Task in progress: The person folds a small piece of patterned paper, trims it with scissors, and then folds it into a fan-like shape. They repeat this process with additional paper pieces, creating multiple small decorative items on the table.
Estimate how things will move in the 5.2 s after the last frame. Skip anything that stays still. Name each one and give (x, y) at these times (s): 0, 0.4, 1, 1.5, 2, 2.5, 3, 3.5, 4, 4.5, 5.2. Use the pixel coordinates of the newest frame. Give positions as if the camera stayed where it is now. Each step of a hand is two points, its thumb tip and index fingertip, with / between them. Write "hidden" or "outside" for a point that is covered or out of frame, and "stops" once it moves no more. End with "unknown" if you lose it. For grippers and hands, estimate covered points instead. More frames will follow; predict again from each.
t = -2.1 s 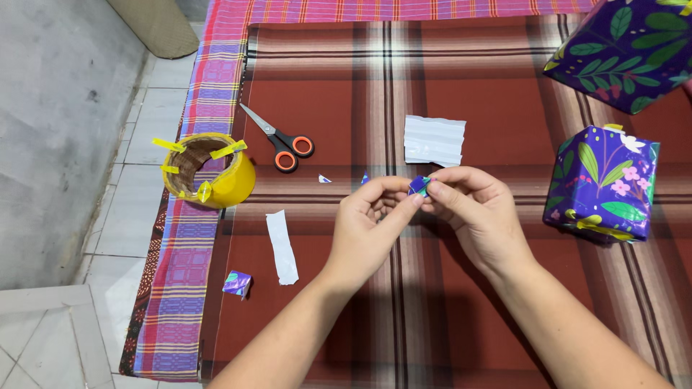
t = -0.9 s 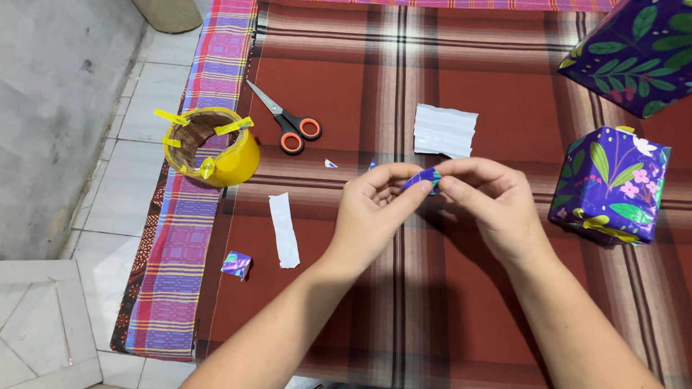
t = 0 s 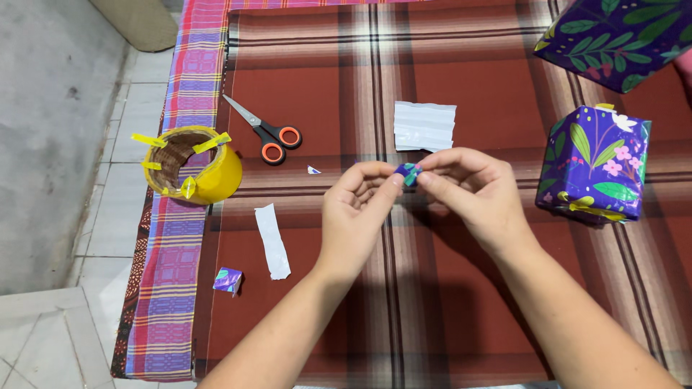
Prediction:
purple floral paper strip with pointed ends: (408, 174) (416, 179) (417, 192) (409, 191) (417, 184) (415, 185) (414, 181) (413, 183) (411, 180) (413, 178) (413, 184)
left hand: (397, 180)/(395, 170) (410, 188)/(414, 175) (410, 191)/(408, 195) (393, 183)/(394, 188) (402, 187)/(412, 178) (403, 184)/(403, 182) (403, 185)/(405, 182) (397, 185)/(400, 183) (398, 187)/(400, 184) (396, 186)/(400, 184) (400, 191)/(401, 189)

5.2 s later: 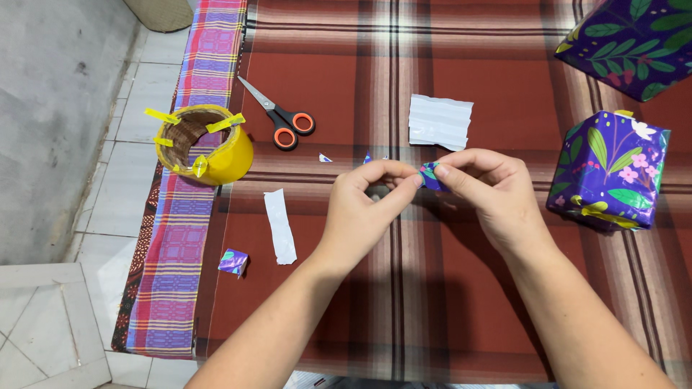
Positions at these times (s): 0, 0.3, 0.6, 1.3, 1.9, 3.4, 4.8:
purple floral paper strip with pointed ends: (429, 175) (428, 179) (431, 182) (436, 178) (422, 155) (415, 152) (402, 154)
left hand: (416, 181)/(417, 179) (412, 175)/(419, 174) (416, 178)/(422, 173) (421, 186)/(422, 161) (423, 162)/(428, 143) (420, 148)/(421, 141) (389, 129)/(382, 126)
right hand: (445, 172)/(440, 167) (445, 174)/(440, 169) (442, 175)/(436, 172) (449, 169)/(446, 166) (443, 157)/(436, 145) (435, 158)/(429, 155) (430, 179)/(415, 164)

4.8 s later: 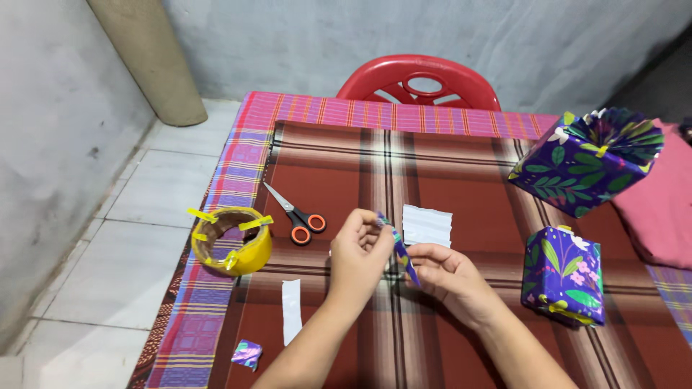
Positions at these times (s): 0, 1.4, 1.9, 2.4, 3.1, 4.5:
purple floral paper strip with pointed ends: (400, 249) (414, 247) (395, 242) (412, 221) (421, 229) (418, 239)
left hand: (390, 229)/(383, 227) (381, 237)/(381, 234) (388, 242)/(386, 234) (400, 257)/(407, 240) (408, 260)/(411, 249) (400, 263)/(408, 248)
right hand: (424, 270)/(410, 256) (419, 266)/(415, 262) (403, 257)/(396, 258) (408, 231)/(397, 243) (425, 240)/(413, 237) (420, 244)/(416, 239)

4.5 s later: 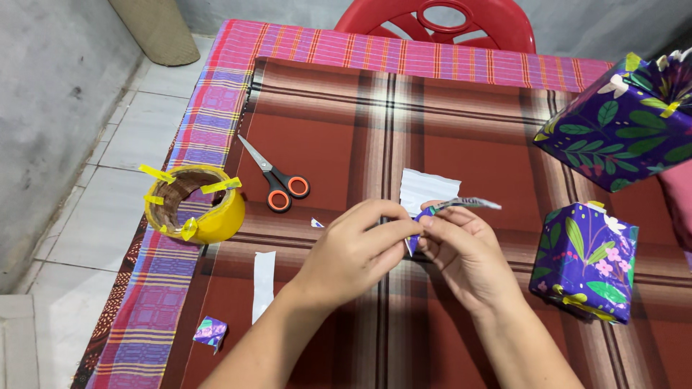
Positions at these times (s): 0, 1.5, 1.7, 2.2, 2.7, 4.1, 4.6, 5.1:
purple floral paper strip with pointed ends: (429, 213) (425, 210) (423, 208) (430, 217) (414, 229) (436, 242) (441, 211) (417, 209)
left hand: (403, 240)/(416, 225) (407, 221)/(407, 211) (406, 221)/(405, 214) (417, 233)/(408, 209) (419, 229)/(418, 220) (431, 246)/(441, 228) (413, 222)/(413, 213) (407, 221)/(408, 218)
right hand: (431, 219)/(426, 211) (424, 225)/(423, 205) (423, 224)/(426, 195) (437, 221)/(445, 176) (442, 230)/(443, 180) (456, 217)/(448, 189) (468, 202)/(479, 177) (441, 211)/(455, 191)

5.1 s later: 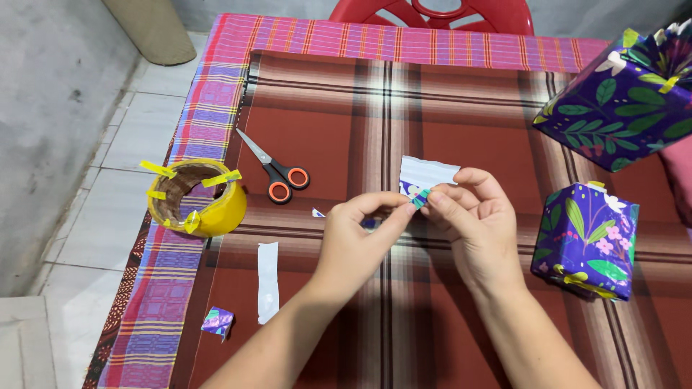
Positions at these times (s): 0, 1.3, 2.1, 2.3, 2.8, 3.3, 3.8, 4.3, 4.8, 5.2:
purple floral paper strip with pointed ends: (418, 196) (427, 182) (430, 268) (332, 258) (273, 312) (284, 323) (355, 358) (428, 387) (446, 359) (429, 365)
black and orange scissors: (272, 168) (272, 168) (272, 168) (272, 168) (289, 174) (311, 187) (445, 286) (453, 301) stops
left hand: (408, 208)/(410, 205) (405, 216)/(415, 209) (411, 292)/(404, 288) (315, 298)/(317, 294) (269, 339)/(263, 329) (286, 347)/(277, 345) (350, 375)/(327, 383) outside (401, 378)/(413, 357) outside/(414, 378)
right hand: (442, 197)/(456, 177) (446, 192)/(445, 190) (423, 270)/(401, 262) (356, 260)/(352, 251) (279, 215)/(305, 200) (295, 223)/(325, 205) (445, 328)/(485, 344) outside/(436, 374) (451, 386)/(444, 373) outside/(440, 373)

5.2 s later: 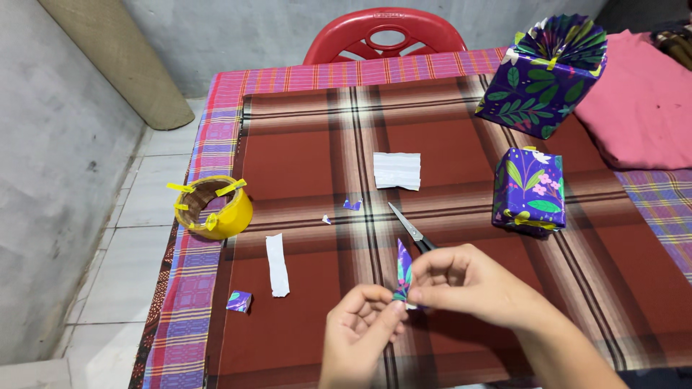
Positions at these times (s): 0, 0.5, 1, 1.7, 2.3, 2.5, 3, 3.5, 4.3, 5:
purple floral paper strip with pointed ends: (403, 283) (389, 293) (389, 297) (390, 294) (385, 283) (384, 278) (373, 265) (350, 259) (360, 265) (367, 293)
black and orange scissors: (422, 242) (422, 242) (422, 242) (422, 242) (422, 242) (422, 242) (422, 242) (420, 251) (471, 285) (413, 267)
left hand: (397, 305)/(396, 299) (371, 310)/(361, 298) (365, 310)/(361, 283) (374, 304)/(376, 297) (381, 314)/(373, 297) (377, 314)/(376, 294) (365, 285)/(367, 280) (337, 276)/(334, 269) (345, 277)/(344, 272) (358, 293)/(363, 287)
right hand: (421, 294)/(411, 286) (393, 310)/(386, 297) (386, 306)/(379, 300) (410, 286)/(404, 280) (398, 311)/(389, 289) (406, 299)/(389, 289) (395, 290)/(383, 273) (426, 274)/(448, 258) (492, 343)/(488, 318) (396, 292)/(401, 254)

